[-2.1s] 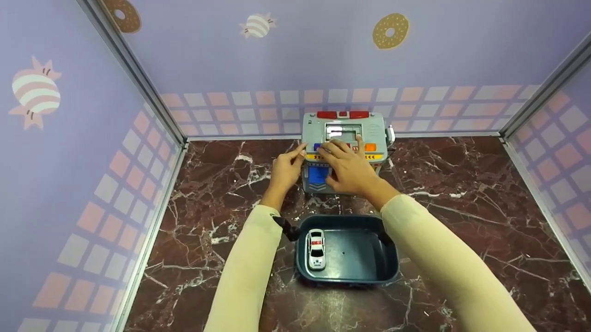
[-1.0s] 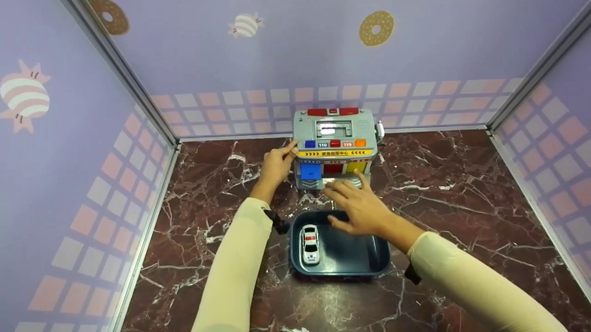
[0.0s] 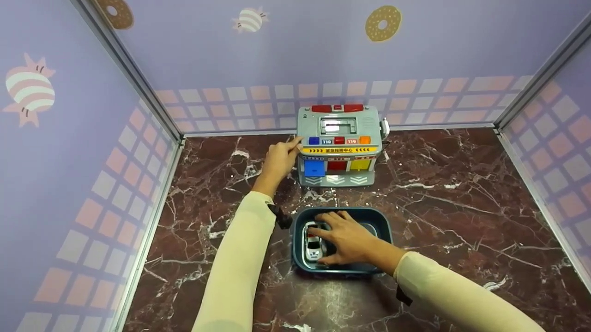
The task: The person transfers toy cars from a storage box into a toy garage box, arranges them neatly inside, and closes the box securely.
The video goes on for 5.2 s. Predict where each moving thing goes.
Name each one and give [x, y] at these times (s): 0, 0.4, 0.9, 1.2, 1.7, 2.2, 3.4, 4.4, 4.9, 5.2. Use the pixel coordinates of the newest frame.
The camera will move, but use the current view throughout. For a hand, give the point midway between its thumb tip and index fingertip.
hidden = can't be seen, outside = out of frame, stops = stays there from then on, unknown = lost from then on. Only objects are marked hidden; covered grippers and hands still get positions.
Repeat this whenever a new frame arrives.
white toy police car: [314, 243] [313, 243] [314, 240] [316, 234] [324, 219] [333, 203] [330, 186] [319, 190] stops
right hand: [310, 242] [308, 244] [308, 241] [310, 235] [319, 221] [328, 204] [324, 186] [314, 190] stops

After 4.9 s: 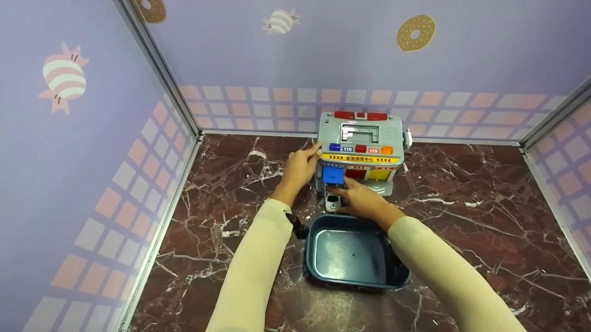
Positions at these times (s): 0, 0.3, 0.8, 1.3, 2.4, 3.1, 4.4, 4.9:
right hand: [328, 197] [327, 195] [329, 189] [332, 190] [331, 198] [331, 196] [336, 194] [337, 190]

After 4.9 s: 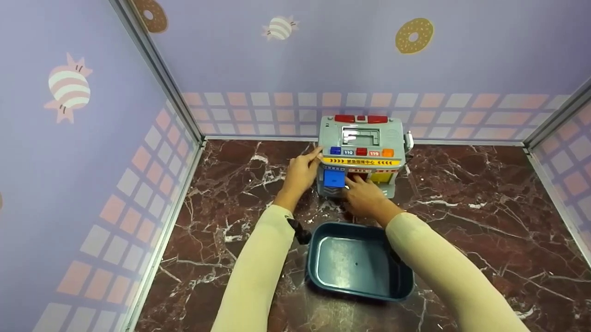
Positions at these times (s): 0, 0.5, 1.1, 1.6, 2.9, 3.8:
right hand: [339, 193] [339, 193] [343, 195] [345, 188] [326, 166] [324, 165]

